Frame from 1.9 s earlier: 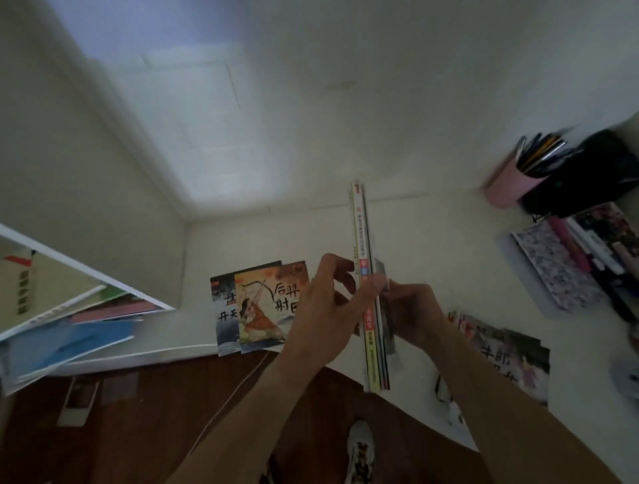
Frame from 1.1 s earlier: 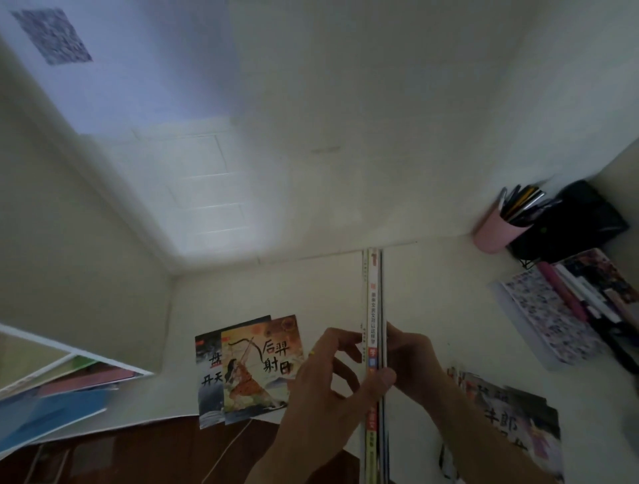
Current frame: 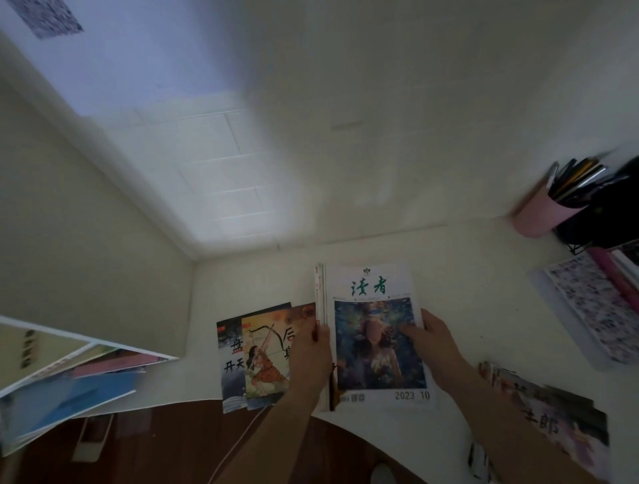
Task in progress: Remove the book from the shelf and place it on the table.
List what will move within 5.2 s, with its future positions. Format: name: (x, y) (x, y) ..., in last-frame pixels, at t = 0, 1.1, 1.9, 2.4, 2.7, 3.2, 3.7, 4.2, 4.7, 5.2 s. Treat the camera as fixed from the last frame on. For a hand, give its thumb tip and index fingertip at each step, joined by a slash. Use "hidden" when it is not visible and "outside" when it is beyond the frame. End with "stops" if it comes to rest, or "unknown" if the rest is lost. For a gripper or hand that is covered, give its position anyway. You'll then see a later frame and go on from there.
white Duzhe magazine with girl cover: (375, 337) (409, 337) hidden hidden hidden hidden hidden hidden hidden hidden
stack of yellow study book and pavilion-cover magazine: (323, 334) (372, 340) hidden hidden hidden hidden hidden hidden hidden hidden
left hand: (322, 323)/(330, 324) (356, 351)/(357, 349) unknown
right hand: (401, 324)/(403, 328) (421, 345)/(420, 334) unknown

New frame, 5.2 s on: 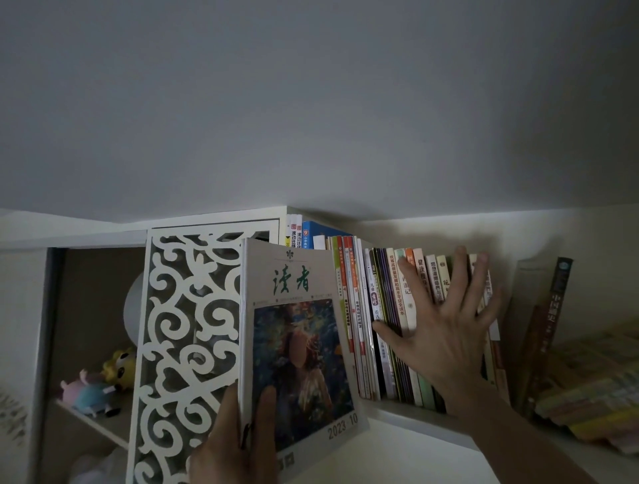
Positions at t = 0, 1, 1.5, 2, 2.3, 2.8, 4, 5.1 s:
white Duzhe magazine with girl cover: (300, 351) (310, 350) (341, 329) (380, 301) (387, 298) (372, 306) hidden hidden
row of upright books: (439, 327) (433, 327) (470, 328) (470, 328) (471, 329) (467, 330) hidden hidden
left hand: (279, 391)/(275, 380) (291, 392)/(282, 377) (327, 379)/(309, 361) (359, 310)/(352, 308) (394, 316)/(376, 304) (392, 339)/(369, 300) outside unknown
right hand: (376, 320)/(413, 260) (367, 322)/(413, 254) (404, 318)/(455, 254) (403, 316)/(455, 256) (403, 318)/(455, 256) (403, 320)/(454, 262) outside unknown

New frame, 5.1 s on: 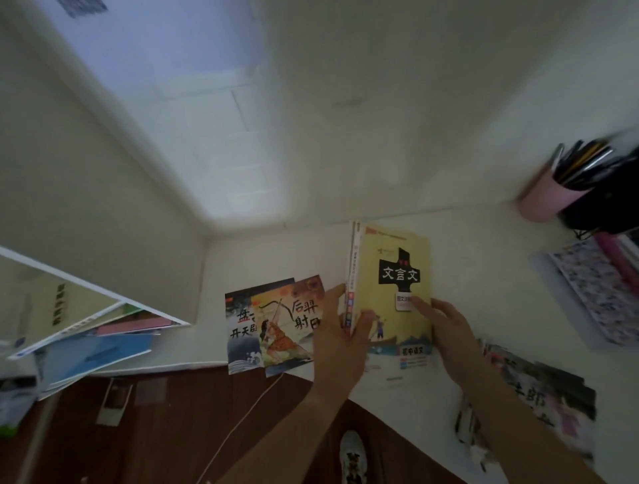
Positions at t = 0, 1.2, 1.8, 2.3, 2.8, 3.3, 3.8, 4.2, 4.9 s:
stack of yellow study book and pavilion-cover magazine: (391, 301) (389, 302) (405, 310) (395, 291) hidden hidden hidden hidden hidden
left hand: (369, 310)/(356, 288) (344, 297)/(336, 273) (361, 328)/(363, 295) (342, 313)/(354, 277) unknown
right hand: (410, 300)/(415, 302) (417, 298)/(421, 270) (428, 340)/(424, 303) (414, 308)/(421, 270) unknown

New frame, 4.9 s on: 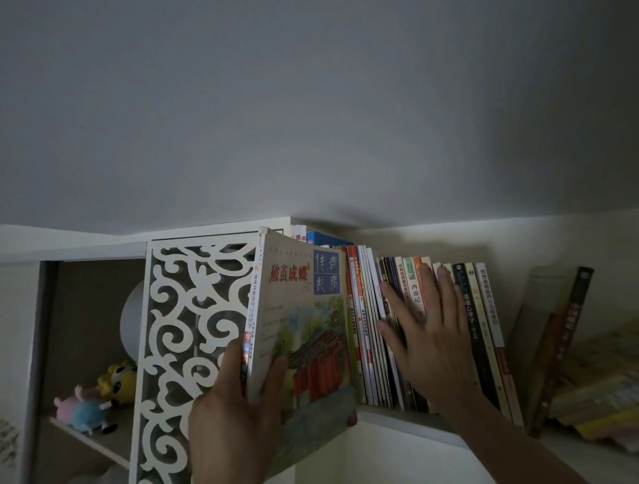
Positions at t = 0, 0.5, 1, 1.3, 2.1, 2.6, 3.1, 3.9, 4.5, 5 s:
white Duzhe magazine with girl cover: (374, 324) (374, 324) (374, 324) (374, 324) (384, 320) (403, 311) (409, 321) (397, 278) (379, 274) (375, 298)
stack of yellow study book and pavilion-cover magazine: (303, 344) (311, 346) (305, 344) (302, 345) (304, 341) (306, 336) (363, 312) (377, 312) (364, 308) (361, 308)
row of upright books: (447, 334) (450, 334) (455, 333) (450, 332) (451, 333) (470, 334) (476, 335) (469, 333) (455, 329) (454, 327)
left hand: (288, 366)/(266, 345) (297, 363)/(271, 335) (291, 364)/(267, 340) (293, 366)/(263, 333) (293, 361)/(275, 339) (294, 354)/(275, 338) (349, 303)/(336, 293) (400, 338)/(371, 316) (414, 342)/(366, 295) (402, 341)/(362, 289)
right hand: (384, 321)/(394, 280) (384, 321)/(413, 261) (393, 319)/(386, 268) (384, 328)/(364, 281) (377, 333)/(382, 291) (397, 332)/(406, 312) (397, 334)/(409, 309) (391, 285)/(406, 253) (367, 278)/(391, 237) (358, 275)/(377, 239)

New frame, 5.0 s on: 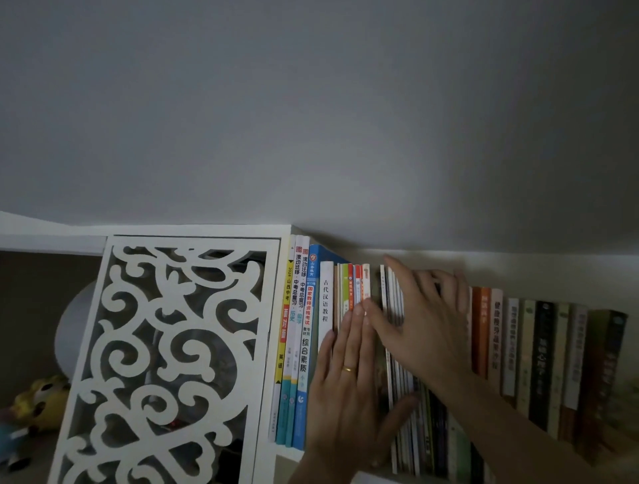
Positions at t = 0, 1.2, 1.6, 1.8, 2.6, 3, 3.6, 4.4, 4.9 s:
white Duzhe magazine with girl cover: (389, 329) (410, 359) (400, 352) (385, 296) (381, 351) (381, 351) (417, 323) (439, 332) (380, 348)
stack of yellow study book and pavilion-cover magazine: (368, 339) (381, 346) (379, 347) (372, 337) (369, 356) (369, 356) (402, 360) (420, 361) (371, 358)
row of upright books: (489, 374) (498, 385) (489, 381) (481, 373) (482, 387) (485, 386) (497, 388) (526, 388) (510, 393)
dark-spined history book: (601, 381) (601, 381) (601, 381) (601, 381) (601, 381) (601, 381) (601, 381) (618, 412) (621, 416)
left hand: (417, 384)/(371, 317) (396, 368)/(372, 311) (398, 375)/(373, 333) (412, 373)/(379, 318) (366, 374)/(359, 329) (360, 387)/(353, 337) (381, 405)/(376, 358) (379, 403)/(371, 357) (375, 402)/(363, 345)
right hand: (370, 300)/(391, 260) (400, 309)/(411, 268) (391, 292)/(403, 258) (379, 293)/(399, 255) (382, 353)/(415, 312) (371, 355)/(405, 311) (392, 369)/(439, 321) (415, 364)/(463, 323) (384, 358)/(400, 317)

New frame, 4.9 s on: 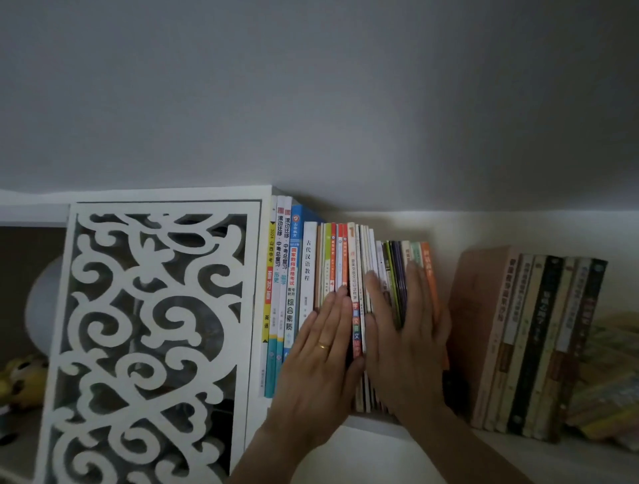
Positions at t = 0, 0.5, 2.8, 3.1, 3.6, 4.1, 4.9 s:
left hand: (361, 354)/(348, 303) (354, 359)/(347, 311) outside outside outside outside outside
right hand: (369, 313)/(384, 275) (367, 329)/(385, 289) outside outside outside outside outside

